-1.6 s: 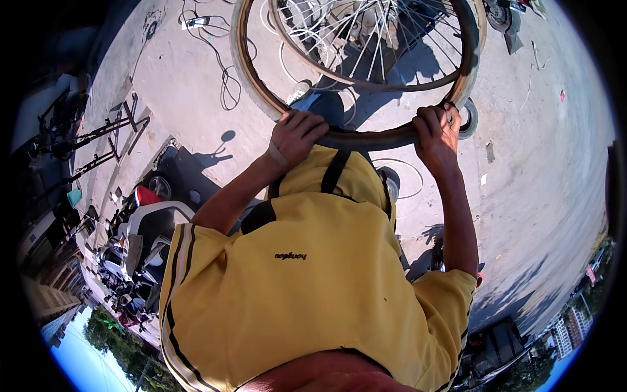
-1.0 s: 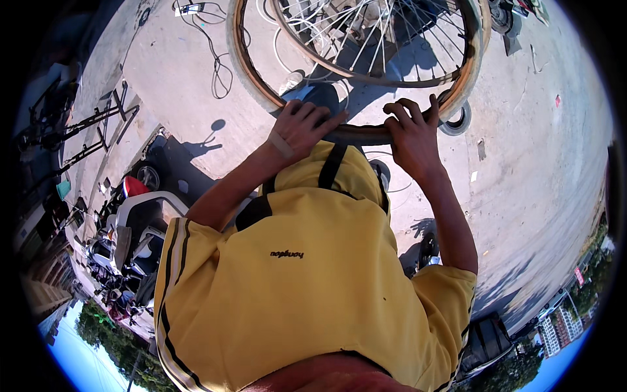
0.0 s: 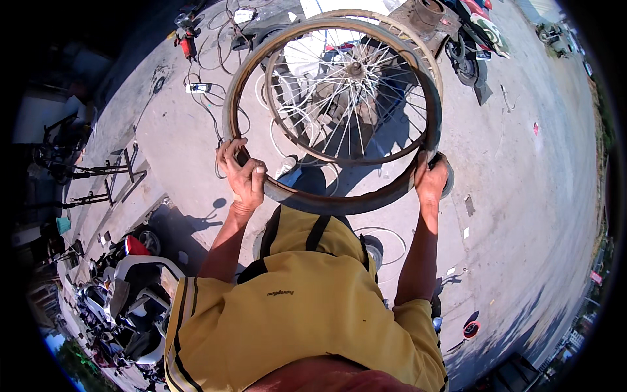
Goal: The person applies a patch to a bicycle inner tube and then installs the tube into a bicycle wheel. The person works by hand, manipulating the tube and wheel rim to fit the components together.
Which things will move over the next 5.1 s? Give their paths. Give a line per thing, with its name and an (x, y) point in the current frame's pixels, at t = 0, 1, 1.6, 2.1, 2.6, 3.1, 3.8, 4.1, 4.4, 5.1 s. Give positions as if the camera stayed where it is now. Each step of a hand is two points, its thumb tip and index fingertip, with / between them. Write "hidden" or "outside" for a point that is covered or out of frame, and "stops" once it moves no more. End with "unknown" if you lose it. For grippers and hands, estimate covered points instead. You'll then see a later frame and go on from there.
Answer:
bicycle tire with inner tube: (333, 205) (324, 213) (314, 217) (310, 214) (309, 215) (309, 213) (312, 215) (310, 220) (313, 215) (315, 213)
left hand: (266, 168)/(261, 166) (241, 129)/(236, 120) (238, 130)/(234, 120) (237, 125)/(233, 119) (236, 126)/(232, 125) stops
right hand: (423, 151)/(430, 156) (410, 64)/(422, 58) (410, 58)/(417, 61) (409, 64)/(418, 62) (423, 82)/(428, 78) (431, 99)/(439, 93) (431, 126)/(443, 121) (435, 132)/(440, 131) (428, 148)/(439, 141) (420, 169)/(428, 165)

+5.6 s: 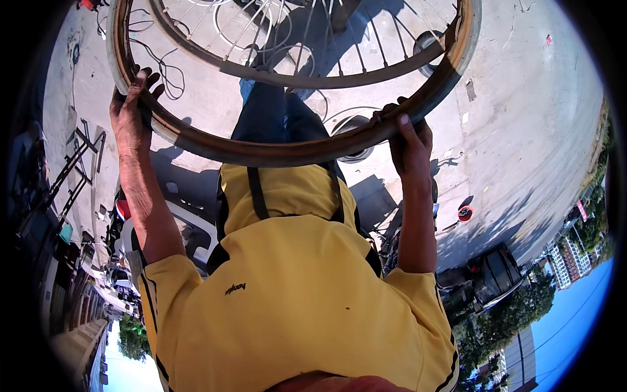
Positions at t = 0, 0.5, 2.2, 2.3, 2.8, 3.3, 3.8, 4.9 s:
bicycle tire with inner tube: (279, 154) (291, 135) (294, 126) (295, 128) (294, 109) (343, 105) (354, 103) (363, 98)
spoked bicycle wheel rim: (309, 10) (309, 10) (309, 10) (309, 10) (309, 10) outside (314, 3) (316, 0)
left hand: (140, 73)/(138, 69) (122, 37)/(118, 37) outside outside outside (327, 114)/(338, 77) (335, 109)/(351, 78) (343, 118)/(357, 77)
right hand: (403, 116)/(400, 98) (390, 127)/(391, 100) (360, 135)/(371, 120) (364, 134)/(375, 119) (379, 104)/(388, 92) (369, 101)/(379, 89) (368, 100)/(376, 86) (397, 84)/(394, 70)

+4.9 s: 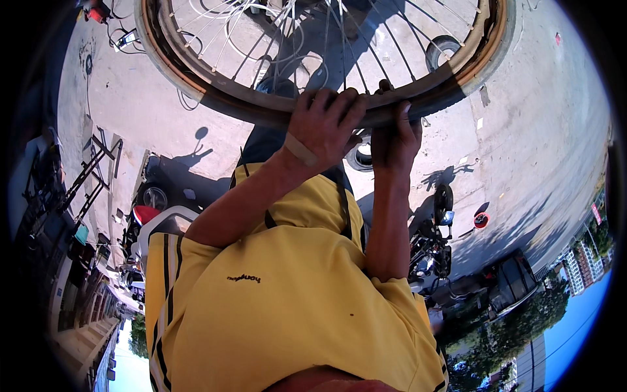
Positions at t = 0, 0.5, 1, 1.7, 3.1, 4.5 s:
bicycle tire with inner tube: (372, 118) (361, 107) (352, 107) (354, 110) (349, 117) (346, 103)
spoked bicycle wheel rim: (323, 15) (319, 1) outside outside outside outside
left hand: (354, 137)/(365, 98) (338, 114)/(348, 87) (335, 104)/(343, 84) (344, 121)/(342, 95) (353, 87)/(360, 86) (330, 110)/(335, 84)
right hand: (406, 102)/(403, 87) (396, 92)/(385, 78) (369, 105)/(371, 93) (367, 109)/(368, 99) (365, 114)/(369, 103) (376, 91)/(373, 85)

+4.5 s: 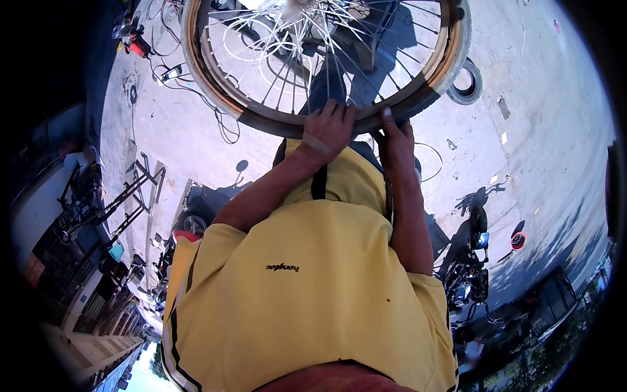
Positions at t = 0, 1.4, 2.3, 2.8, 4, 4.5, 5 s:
spoked bicycle wheel rim: (315, 22) (325, 33) (320, 25) (318, 24) (318, 21) (311, 13) (315, 8)
left hand: (350, 132)/(352, 108) (358, 147)/(354, 110) (354, 131)/(352, 113) (352, 126)/(351, 115) (349, 120)/(349, 111) stops
right hand: (384, 110)/(384, 107) (373, 125)/(376, 120) (397, 96)/(393, 95) (417, 94)/(396, 92) (388, 94)/(386, 97) (428, 85)/(425, 82) (444, 71)/(433, 69)

